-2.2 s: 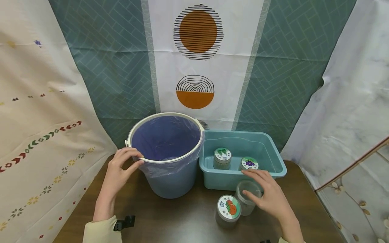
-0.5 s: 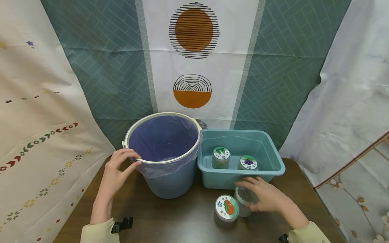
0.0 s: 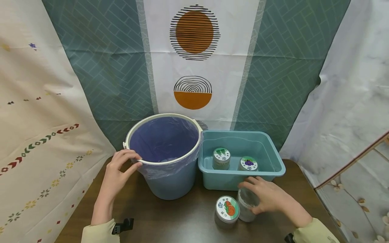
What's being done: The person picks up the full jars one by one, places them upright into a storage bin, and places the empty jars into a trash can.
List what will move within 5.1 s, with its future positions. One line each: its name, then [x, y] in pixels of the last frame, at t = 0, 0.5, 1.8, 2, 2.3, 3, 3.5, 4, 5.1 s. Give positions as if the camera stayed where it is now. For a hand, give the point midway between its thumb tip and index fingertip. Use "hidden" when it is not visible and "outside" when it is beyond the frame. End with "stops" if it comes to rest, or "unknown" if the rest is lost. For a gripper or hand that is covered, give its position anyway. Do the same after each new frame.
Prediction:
clear unlabeled plastic jar: [248, 205] [250, 198] [188, 126] [179, 126] [174, 136] [168, 148] [166, 150] [159, 155] [159, 155]
right hand: [243, 199] [245, 192] [188, 118] [177, 119] [170, 130] [166, 149] [164, 153] [164, 151] [167, 147]

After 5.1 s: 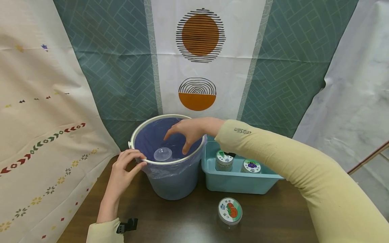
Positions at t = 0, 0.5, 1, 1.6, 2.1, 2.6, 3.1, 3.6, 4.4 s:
right hand: [171, 147] [175, 144] [181, 145] [193, 156] [207, 172] [214, 187] [218, 201] [222, 214] [220, 211]

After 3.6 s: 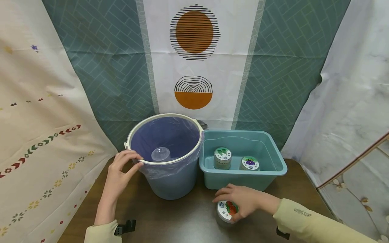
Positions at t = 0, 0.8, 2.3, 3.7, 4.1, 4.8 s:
clear jar with tomato-label lid: [227, 211] [223, 211] [204, 185] [179, 131] [180, 125] [183, 125]
right hand: [220, 212] [218, 210] [197, 182] [170, 124] [171, 118] [175, 118]

